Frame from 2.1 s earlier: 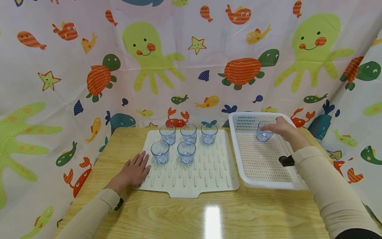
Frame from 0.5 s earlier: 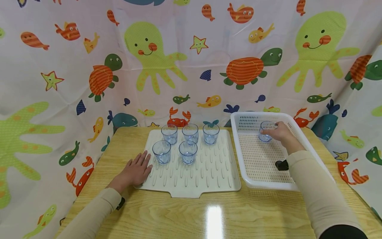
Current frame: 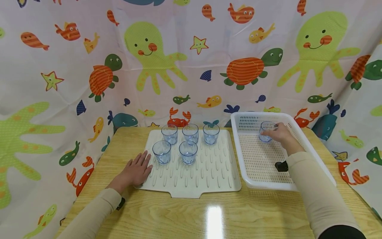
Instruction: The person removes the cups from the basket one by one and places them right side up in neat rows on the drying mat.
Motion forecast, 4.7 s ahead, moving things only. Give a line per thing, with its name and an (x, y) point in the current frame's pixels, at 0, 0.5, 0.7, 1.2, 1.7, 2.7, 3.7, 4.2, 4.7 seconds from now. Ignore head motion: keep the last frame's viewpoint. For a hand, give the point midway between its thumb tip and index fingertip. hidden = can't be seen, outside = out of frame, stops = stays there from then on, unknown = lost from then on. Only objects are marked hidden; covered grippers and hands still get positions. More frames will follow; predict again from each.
clear blue glass cup: (267, 131) (267, 129) (268, 127) (268, 124) (268, 125) (263, 126) (262, 128) (258, 131) (258, 133)
right hand: (267, 128) (268, 126) (269, 124) (270, 120) (269, 121) (264, 122) (261, 125) (258, 127) (258, 129)

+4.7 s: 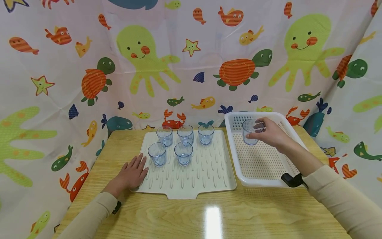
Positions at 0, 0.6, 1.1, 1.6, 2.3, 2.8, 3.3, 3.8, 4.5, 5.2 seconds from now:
clear blue glass cup: (251, 132) (249, 133) (246, 135) (242, 137) (238, 139) (229, 143) (220, 148) (214, 151) (204, 156) (208, 153)
right hand: (251, 129) (248, 130) (245, 132) (242, 134) (238, 137) (229, 140) (220, 145) (214, 148) (204, 153) (209, 149)

